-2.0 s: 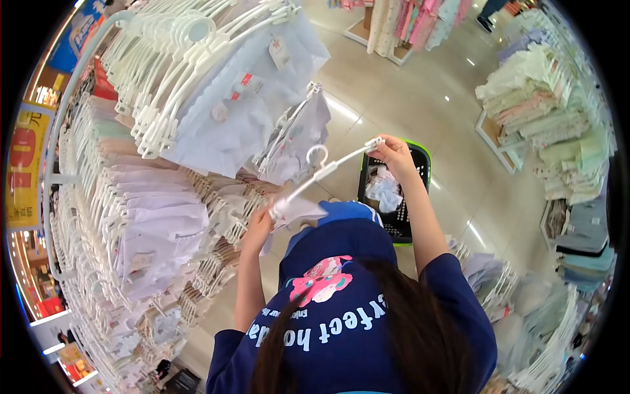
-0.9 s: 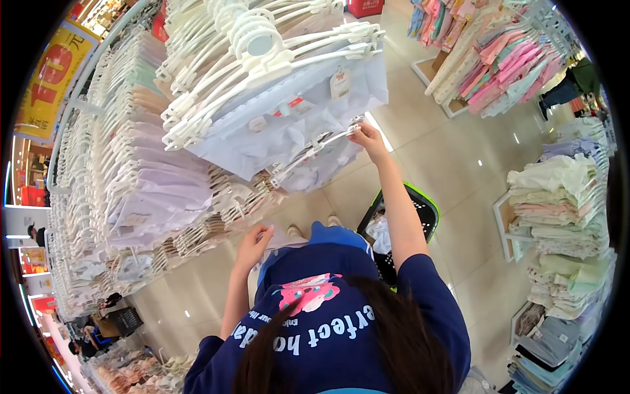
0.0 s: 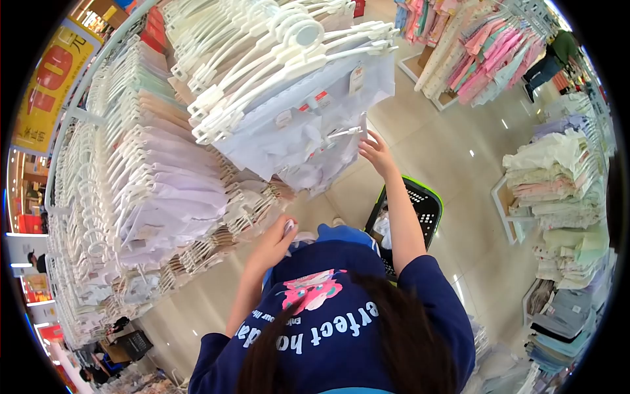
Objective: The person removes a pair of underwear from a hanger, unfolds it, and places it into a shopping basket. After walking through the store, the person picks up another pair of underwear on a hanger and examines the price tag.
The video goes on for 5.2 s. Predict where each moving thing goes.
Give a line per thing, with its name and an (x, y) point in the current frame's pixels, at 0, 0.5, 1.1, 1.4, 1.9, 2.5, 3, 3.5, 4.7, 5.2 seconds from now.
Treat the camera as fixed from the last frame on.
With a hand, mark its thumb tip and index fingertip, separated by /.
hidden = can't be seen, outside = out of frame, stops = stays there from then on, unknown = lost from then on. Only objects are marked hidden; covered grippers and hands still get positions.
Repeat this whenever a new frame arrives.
pale lilac underwear with price tag: (298, 235) (288, 241) (262, 346) (212, 333) (259, 284) (273, 284) (301, 303) (294, 307) (286, 268) (311, 284)
left hand: (295, 230)/(294, 226) (267, 235)/(268, 227) (233, 281)/(213, 266) (194, 277)/(211, 261) (238, 268)/(262, 254) (305, 309)/(317, 290) (262, 237)/(288, 240) (271, 246)/(291, 252) (265, 226)/(283, 219) (293, 214)/(310, 221)
right hand: (366, 144)/(366, 133) (297, 255)/(307, 226) outside/(319, 382) outside/(274, 367) (321, 281)/(316, 271) (291, 304)/(307, 277) (318, 307)/(324, 285) (319, 320)/(326, 302) (337, 285)/(335, 272) (401, 299)/(392, 285)

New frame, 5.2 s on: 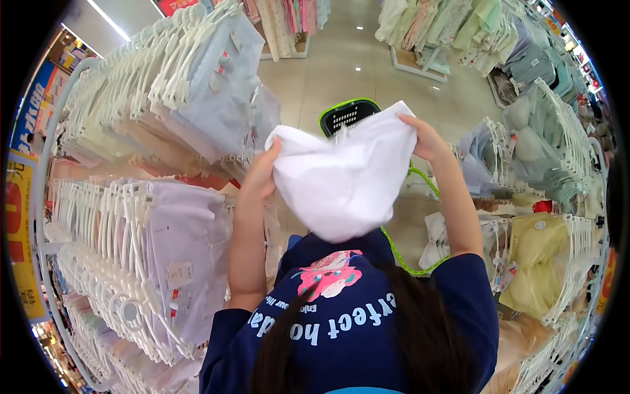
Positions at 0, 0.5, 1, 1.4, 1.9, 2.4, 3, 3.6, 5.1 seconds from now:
pale lilac underwear with price tag: (343, 179) (332, 170) (329, 166) (355, 166) (365, 179) (341, 181) (345, 188) (347, 187) (323, 170)
left hand: (275, 138)/(292, 141) (332, 155)/(339, 153) (365, 210)/(359, 182) (294, 171)/(297, 156) (338, 212)/(332, 169) (300, 182)/(298, 173) (281, 183)/(331, 177) (314, 209)/(323, 207) unknown
right hand: (402, 115)/(388, 121) (350, 161)/(332, 164) (355, 158)/(340, 155) (384, 158)/(362, 146) (393, 155)/(373, 146) (369, 189)/(359, 182) (377, 142)/(346, 147) (379, 170)/(366, 159) (321, 189)/(319, 158)

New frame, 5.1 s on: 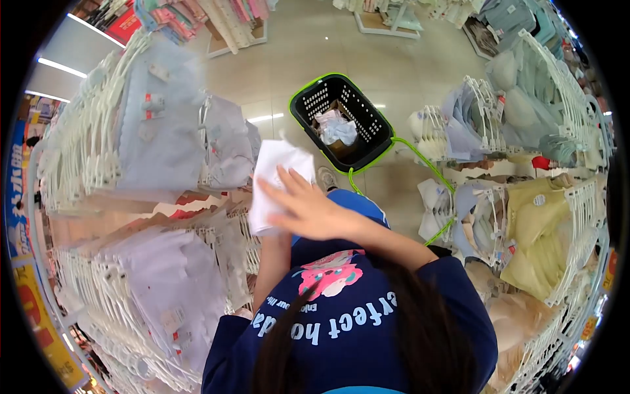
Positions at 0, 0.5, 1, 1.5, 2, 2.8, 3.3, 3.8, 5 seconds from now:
pale lilac underwear with price tag: (281, 185) (316, 150) (346, 121) (357, 85) (360, 109) (336, 125) (342, 164) stops
black shopping basket with green handle: (342, 122) (342, 122) (342, 122) (342, 122) (342, 122) (342, 122) (342, 122) (342, 122) (344, 147)
right hand: (274, 218)/(267, 183) (393, 149)/(377, 148) (382, 97)/(355, 88) (364, 61)/(349, 69) (371, 105)/(362, 107) (342, 124)/(342, 124) (361, 152)/(360, 147) (386, 217)/(390, 214) (375, 262)/(373, 252)

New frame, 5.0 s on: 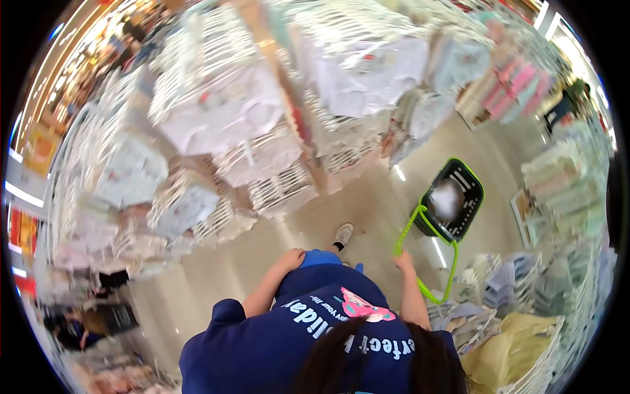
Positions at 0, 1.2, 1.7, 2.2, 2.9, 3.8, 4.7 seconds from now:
black shopping basket with green handle: (451, 201) (378, 247) (350, 261) (335, 260) (292, 280) (267, 290) (241, 304)
left hand: (305, 255)/(305, 253) (200, 306)/(200, 301) (177, 294)/(176, 288) (144, 308)/(143, 305) (146, 304)/(146, 299) (139, 310)/(140, 305) (145, 316)/(147, 313)
right hand: (393, 256)/(399, 252) (282, 280)/(291, 274) (248, 293)/(255, 285) (233, 290)/(235, 284) (198, 303)/(201, 299) (183, 320)/(189, 320) (166, 335)/(171, 338)

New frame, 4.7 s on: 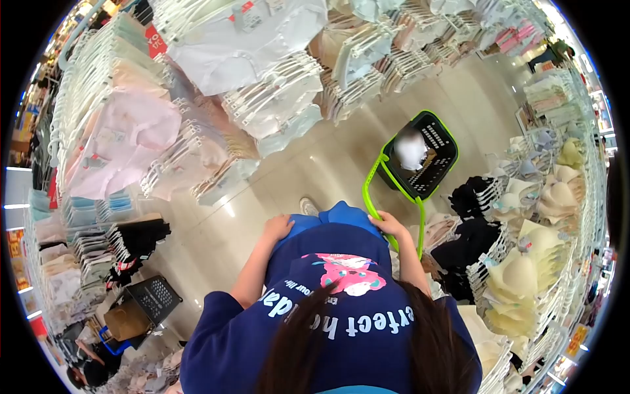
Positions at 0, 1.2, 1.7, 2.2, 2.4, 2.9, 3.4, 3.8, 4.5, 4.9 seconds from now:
black shopping basket with green handle: (419, 157) (402, 183) (403, 175) (398, 175) (396, 175) (394, 173) (393, 177) (396, 171) stops
pale mint underwear on a hanger: (291, 130) (291, 130) (291, 130) (291, 130) (294, 129) (290, 132) (298, 147) (294, 156) (283, 137) (288, 135)
left hand: (293, 222)/(289, 219) (252, 202)/(254, 190) (277, 144)/(279, 126) (275, 139)/(265, 130) (281, 137)/(273, 128) (281, 130)/(278, 125) (290, 146)/(289, 143) (287, 145)/(285, 145) (274, 150)/(272, 136) (271, 146)/(272, 134)
right hand: (369, 217)/(372, 221) (311, 254)/(318, 254) (299, 258)/(302, 260) (295, 259)/(298, 257) (294, 258)/(296, 257) (296, 253)/(300, 254) (291, 259)/(295, 259) (296, 256)/(299, 255) (290, 262)/(293, 260) (290, 260)/(293, 259)

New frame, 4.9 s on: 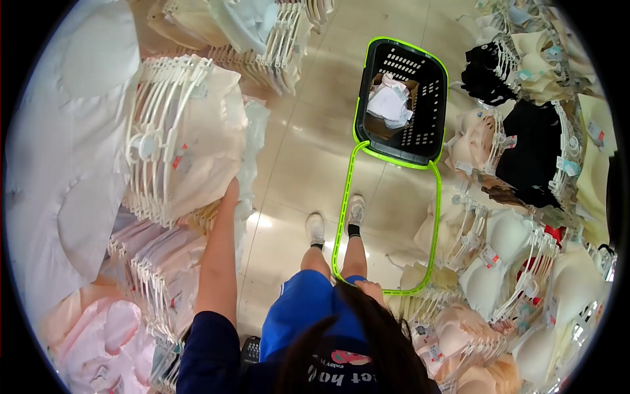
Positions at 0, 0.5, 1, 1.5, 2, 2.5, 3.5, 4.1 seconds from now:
black shopping basket with green handle: (402, 102) (396, 125) (366, 219) (333, 318) (324, 356) (289, 364) (250, 364) (225, 374)
left hand: (241, 182)/(231, 167) (286, 262)/(275, 243) (305, 333)/(311, 328) (307, 361)/(310, 360) (295, 375)/(297, 374) (263, 382)/(264, 380) (215, 354)/(213, 343) (215, 352)/(214, 343)
right hand: (354, 290)/(357, 287) (344, 301)/(350, 296) (329, 332)/(334, 325) (312, 362)/(316, 354) (303, 383)/(307, 375) (288, 380)/(296, 373) (255, 383)/(263, 384) (240, 390)/(245, 392)

